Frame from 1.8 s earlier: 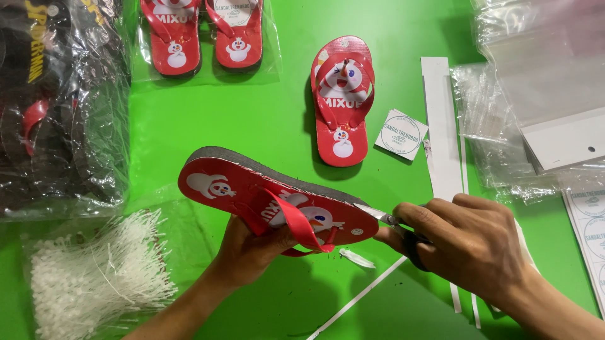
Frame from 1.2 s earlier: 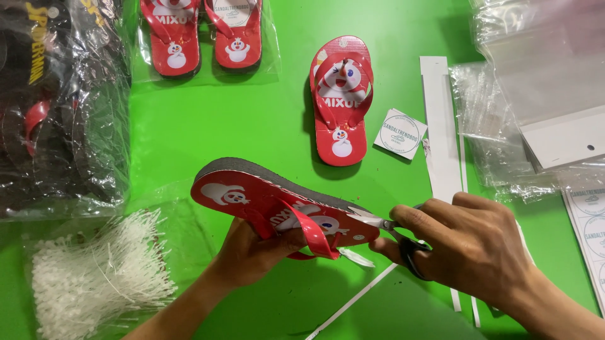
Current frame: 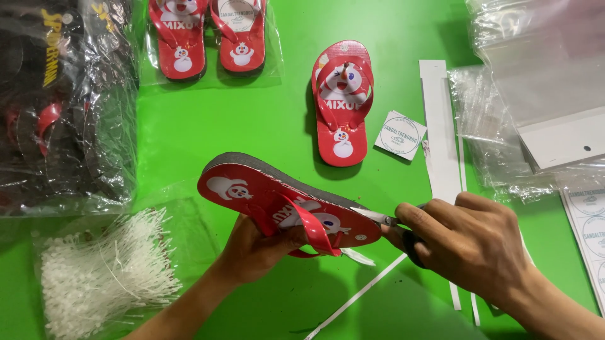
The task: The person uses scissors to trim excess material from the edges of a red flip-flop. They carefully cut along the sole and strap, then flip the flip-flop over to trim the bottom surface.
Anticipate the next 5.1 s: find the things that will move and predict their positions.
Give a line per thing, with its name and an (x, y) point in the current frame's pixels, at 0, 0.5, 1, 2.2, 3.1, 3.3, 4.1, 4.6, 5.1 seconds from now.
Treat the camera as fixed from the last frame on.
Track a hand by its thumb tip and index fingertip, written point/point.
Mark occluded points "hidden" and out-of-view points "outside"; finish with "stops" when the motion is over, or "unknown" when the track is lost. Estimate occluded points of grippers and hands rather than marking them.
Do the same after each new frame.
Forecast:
red flip-flop with snowman print: (288, 205) (293, 204) (296, 206) (289, 204) (277, 201) (277, 201) (278, 193) stops
black-handled scissors: (398, 228) (395, 228) (394, 231) (418, 214) (400, 228) (400, 226) stops
left hand: (306, 236)/(310, 206) (313, 234)/(318, 218) (315, 237)/(318, 225) (303, 236)/(308, 210) (299, 230)/(292, 191) (297, 232)/(290, 190) (300, 220)/(300, 194) stops
right hand: (388, 229)/(400, 220) (389, 233)/(394, 218) (389, 233)/(395, 222) (393, 229)/(395, 204) (399, 222)/(399, 212) (405, 219)/(401, 213) (381, 220)/(403, 213) (381, 225)/(404, 216) (382, 224)/(405, 218)

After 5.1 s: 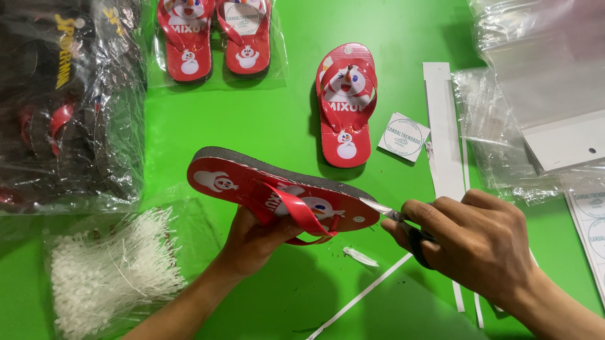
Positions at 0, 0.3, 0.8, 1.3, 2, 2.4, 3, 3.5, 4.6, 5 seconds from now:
red flip-flop with snowman print: (283, 194) (284, 193) (289, 197) (288, 197) (290, 197) (288, 209) (284, 214) (284, 212) (289, 214) (291, 215)
black-handled scissors: (404, 222) (403, 223) (402, 226) (402, 226) (402, 226) (414, 215) (399, 236) (399, 236) (399, 244) (400, 244)
left hand: (304, 224)/(303, 196) (305, 224)/(306, 198) (306, 229)/(309, 196) (304, 230)/(305, 199) (307, 229)/(308, 197) (308, 238)/(306, 213) (310, 234)/(304, 213) (313, 232)/(305, 213) (312, 243)/(308, 220) (315, 248)/(311, 221)
right hand: (385, 224)/(408, 219) (382, 230)/(407, 221) (382, 230)/(407, 219) (388, 225)/(408, 222) (388, 223)/(407, 220) (392, 231)/(402, 206) (389, 234)/(395, 224) (398, 234)/(402, 226) (388, 245)/(400, 238) (393, 246)/(401, 239)

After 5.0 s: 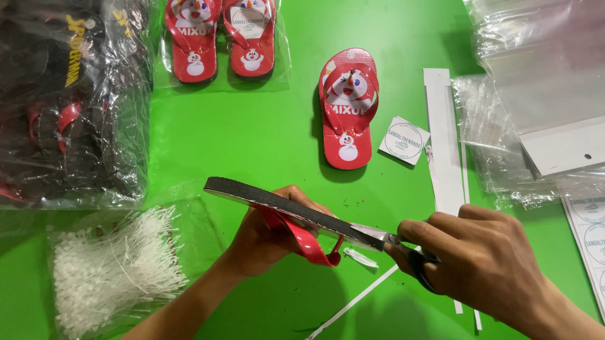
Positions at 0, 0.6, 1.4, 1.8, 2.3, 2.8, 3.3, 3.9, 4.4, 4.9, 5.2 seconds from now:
red flip-flop with snowman print: (294, 215) (297, 219) (300, 223) (300, 223) (301, 225) (276, 206) (276, 204) stops
left hand: (317, 248)/(313, 221) (322, 249)/(318, 225) (320, 251)/(321, 225) (320, 249)/(321, 226) (317, 250)/(322, 226) (305, 223)/(298, 209) (305, 224)/(295, 211) stops
right hand: (393, 247)/(402, 241) (392, 251)/(399, 240) (409, 250)/(400, 236) (407, 253)/(398, 236) (416, 251)/(399, 237) (385, 251)/(392, 229) (379, 239)/(395, 238) (383, 241)/(398, 236) (382, 240)/(398, 237) (380, 250)/(394, 237) (383, 247)/(397, 239)

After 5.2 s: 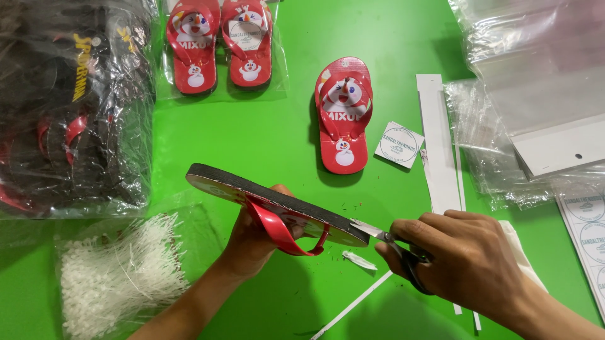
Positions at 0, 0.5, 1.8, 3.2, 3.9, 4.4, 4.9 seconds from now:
red flip-flop with snowman print: (278, 207) (280, 207) (284, 208) (296, 207) (321, 234) (304, 228) (298, 231)
black-handled scissors: (394, 243) (395, 245) (395, 246) (404, 239) (412, 246) (395, 242) (392, 246)
left hand: (301, 229)/(292, 216) (301, 232)/(294, 215) (303, 233)/(295, 218) (312, 235)/(312, 217) (309, 228)/(312, 208) (292, 223)/(289, 212) (288, 226)/(286, 217)
right hand: (381, 249)/(393, 241) (378, 252)/(394, 242) (385, 247)/(394, 242) (370, 253)/(376, 230) (377, 257)/(384, 233) (370, 259)/(385, 232) (372, 262)/(386, 238)

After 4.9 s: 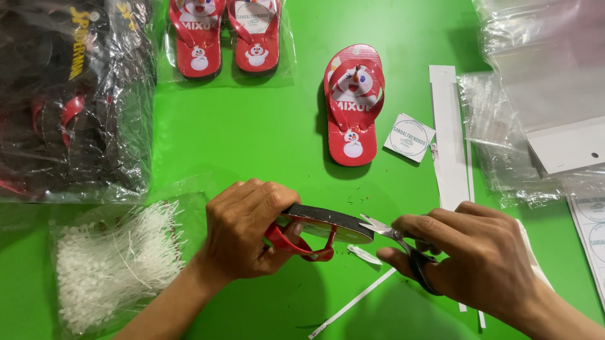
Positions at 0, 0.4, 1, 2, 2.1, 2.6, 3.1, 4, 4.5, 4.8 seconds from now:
red flip-flop with snowman print: (307, 224) (308, 225) (308, 225) (308, 225) (307, 225) (308, 225) (285, 191) (323, 220) (333, 222) (338, 222)
black-handled scissors: (403, 242) (403, 244) (406, 244) (408, 246) (407, 246) (406, 244) (410, 234) (406, 261) (420, 248) (422, 251)
left hand: (298, 218)/(294, 210) (298, 219)/(293, 211) (299, 218)/(294, 210) (300, 221)/(296, 211) (300, 220)/(297, 211) (300, 221)/(296, 210) (264, 195)/(267, 179) (314, 237)/(314, 194) (296, 220)/(287, 182) (295, 223)/(290, 198)
right hand: (381, 258)/(397, 233) (383, 255)/(401, 240) (385, 257)/(405, 240) (389, 257)/(408, 245) (390, 255)/(408, 243) (390, 258)/(407, 241) (390, 258)/(404, 229) (377, 272)/(375, 234) (387, 246)/(394, 225) (387, 246)/(396, 225)

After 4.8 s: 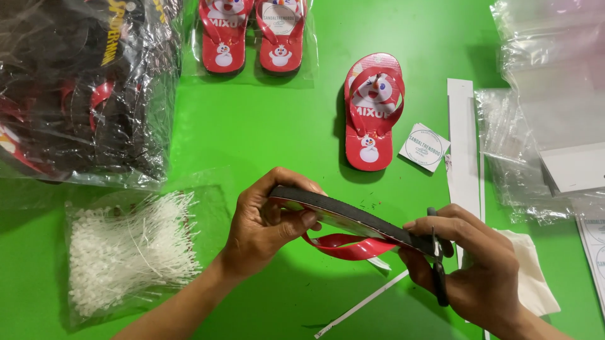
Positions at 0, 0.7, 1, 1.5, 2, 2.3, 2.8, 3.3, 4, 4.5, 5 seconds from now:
red flip-flop with snowman print: (355, 222) (341, 211) (335, 211) (327, 202) (322, 200) (323, 199) (322, 195) (321, 201) stops
black-handled scissors: (437, 256) (465, 250) (462, 248) (447, 236) (445, 239) (446, 240) (447, 230) (438, 236) (445, 236) stops
left hand: (314, 220)/(311, 195) (289, 205)/(293, 189) (286, 204)/(290, 188) (266, 198)/(278, 183) (273, 188)/(281, 181) (275, 187)/(281, 182) (275, 184)/(275, 182) (267, 190)/(273, 180) (261, 193)/(264, 178) (262, 192)/(265, 179) (262, 191)/(265, 183)
right hand: (401, 249)/(412, 229) (420, 275)/(434, 217) (419, 273)/(427, 216) (420, 270)/(430, 219) (418, 264)/(420, 230) (417, 265)/(423, 237) (422, 259)/(422, 223) (414, 255)/(434, 227) (416, 246)/(441, 225) (419, 246)/(447, 231) (418, 251)/(445, 230)

